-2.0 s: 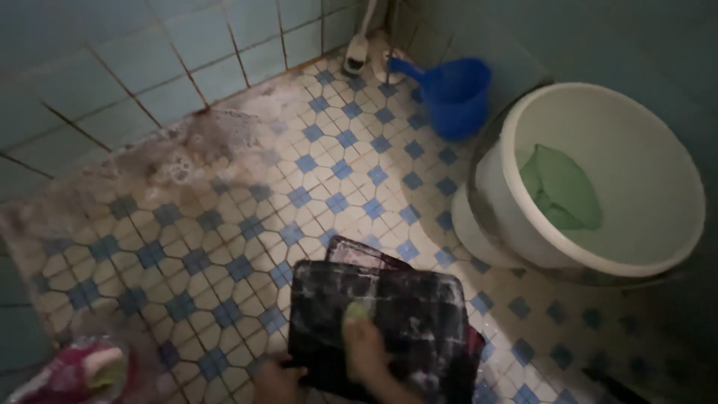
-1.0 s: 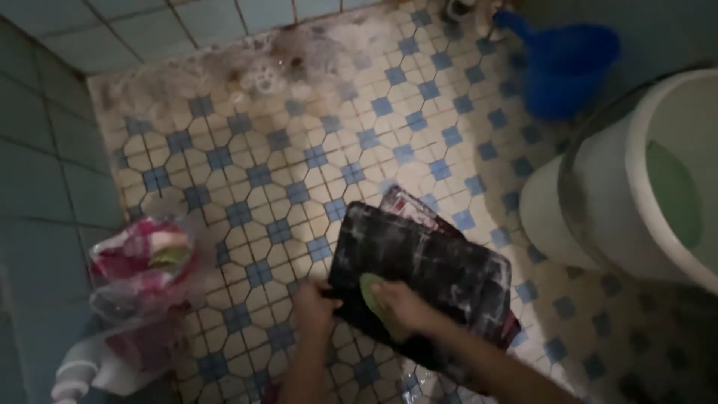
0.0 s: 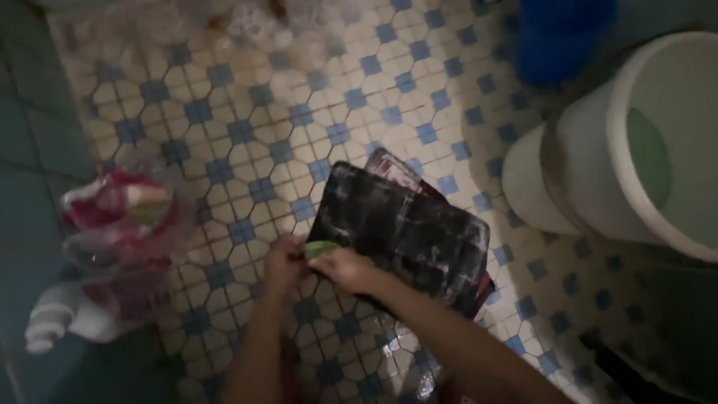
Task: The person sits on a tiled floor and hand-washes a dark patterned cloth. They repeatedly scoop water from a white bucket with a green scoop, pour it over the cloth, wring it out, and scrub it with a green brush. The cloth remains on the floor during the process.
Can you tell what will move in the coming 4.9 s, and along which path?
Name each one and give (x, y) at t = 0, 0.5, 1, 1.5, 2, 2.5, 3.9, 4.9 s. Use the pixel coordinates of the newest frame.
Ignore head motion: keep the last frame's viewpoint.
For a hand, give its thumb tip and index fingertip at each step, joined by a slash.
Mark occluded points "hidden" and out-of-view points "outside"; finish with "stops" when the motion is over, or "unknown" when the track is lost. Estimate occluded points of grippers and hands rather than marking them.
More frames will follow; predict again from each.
dark patterned cloth: (402, 236) (403, 245) (405, 248) (400, 246) (401, 255) (398, 257) (396, 263) (387, 264)
green scrub brush: (323, 252) (345, 257) (357, 260) (357, 255) (347, 238) (348, 239) (444, 166) (462, 165)
left hand: (312, 257)/(305, 246) (310, 262)/(301, 258) (311, 263)/(303, 257) (306, 259)/(301, 248) (307, 266)/(309, 240) (308, 262)/(309, 243) (304, 266)/(309, 240) (429, 355)/(442, 326)
right hand: (312, 263)/(319, 265) (336, 264)/(337, 265) (347, 267)/(342, 257) (351, 250)/(357, 268) (333, 239)/(331, 251) (338, 238)/(333, 237) (428, 166)/(422, 179) (470, 287)/(482, 284)

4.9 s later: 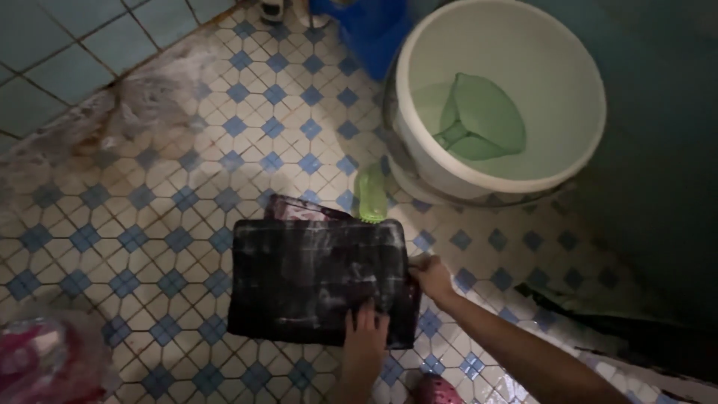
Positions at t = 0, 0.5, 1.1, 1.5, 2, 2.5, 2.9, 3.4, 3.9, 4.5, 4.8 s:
dark patterned cloth: (323, 281) (295, 269) (295, 271) (311, 265) (314, 260) (307, 274) (311, 267) (306, 265) (303, 256) (297, 248) (295, 247)
left hand: (386, 348)/(387, 317) (288, 310)/(264, 306) (267, 319)/(254, 326) (262, 303)/(259, 304) (326, 313)/(313, 285) (313, 321)/(296, 267) (316, 308)/(291, 271) (301, 289)/(291, 267) (290, 284)/(283, 246) (290, 266)/(282, 236) (294, 271)/(278, 237)
right hand: (410, 269)/(422, 261) (347, 229)/(354, 229) (344, 222)/(348, 210) (379, 231)/(390, 231) (356, 284)/(337, 262) (317, 295)/(330, 280) (312, 306)/(311, 259) (309, 282)/(317, 258) (295, 273)/(312, 246) (285, 262)/(294, 228) (289, 266)/(297, 235)

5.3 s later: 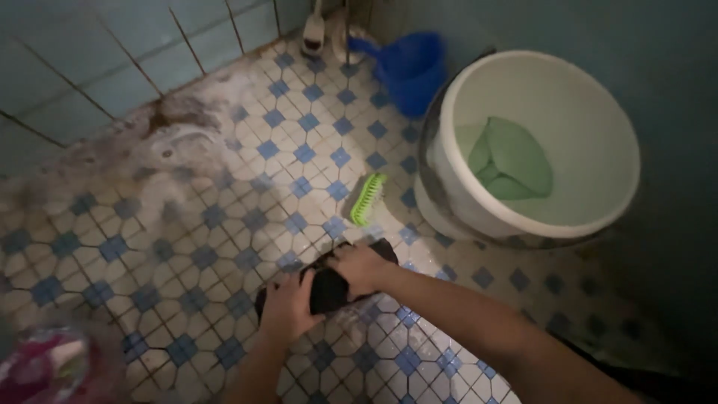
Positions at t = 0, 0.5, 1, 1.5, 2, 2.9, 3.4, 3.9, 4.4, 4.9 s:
dark patterned cloth: (328, 287) (348, 287) (342, 293) (342, 293) (342, 293) (334, 303) (345, 319) (342, 333) stops
translucent green water scoop: (514, 159) (514, 159) (512, 157) (479, 156) (536, 93) (369, 142) (381, 206) (378, 255) (371, 256) (362, 233)
left hand: (322, 318)/(312, 270) (351, 285)/(342, 272) (364, 270)/(362, 264) (339, 267)/(336, 265) (385, 230)/(391, 236) (331, 300)/(309, 278) (354, 323)/(338, 316) (337, 291)/(329, 278) (353, 349)/(344, 327) (329, 321)/(321, 315)
right hand: (344, 302)/(323, 259) (431, 135)/(429, 133) (477, 150)/(463, 155) (469, 180)/(467, 182) (478, 175)/(488, 177) (358, 238)/(359, 237) (400, 280)/(407, 283) (425, 319)/(438, 318) (430, 313)/(438, 307) (418, 293)/(427, 285)

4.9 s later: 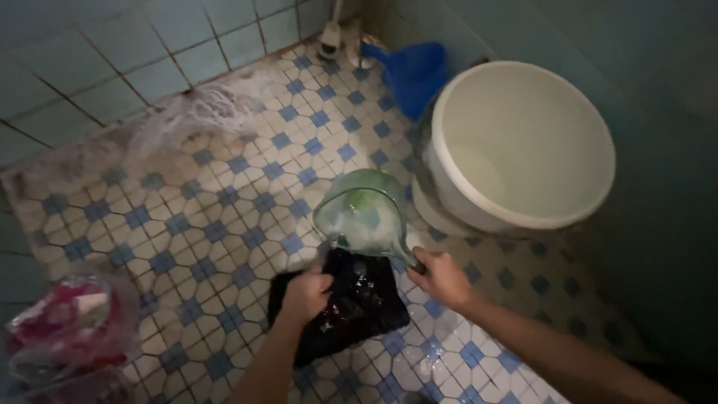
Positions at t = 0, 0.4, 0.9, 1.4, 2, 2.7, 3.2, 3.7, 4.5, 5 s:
dark patterned cloth: (340, 303) (338, 262) (341, 266) (345, 270) stops
translucent green water scoop: (361, 213) (375, 179) (362, 207) (529, 112) (479, 146) (439, 99) (365, 128) (371, 135) (355, 142) (405, 143)
left hand: (328, 296)/(322, 289) (334, 281)/(336, 278) (340, 313)/(335, 276) (330, 260)/(326, 249) (330, 247)/(336, 249) (378, 211)/(388, 219) (355, 220)/(357, 212) (354, 208)/(364, 216) (354, 219)/(366, 224) (323, 238)/(323, 234)
right hand: (408, 269)/(417, 262) (417, 242)/(421, 231) (416, 266)/(421, 256) (533, 157)/(526, 168) (477, 165)/(483, 179) (404, 192)/(409, 191) (359, 216)/(367, 204) (363, 218)/(376, 208) (361, 216)/(371, 202) (394, 217)/(406, 207)

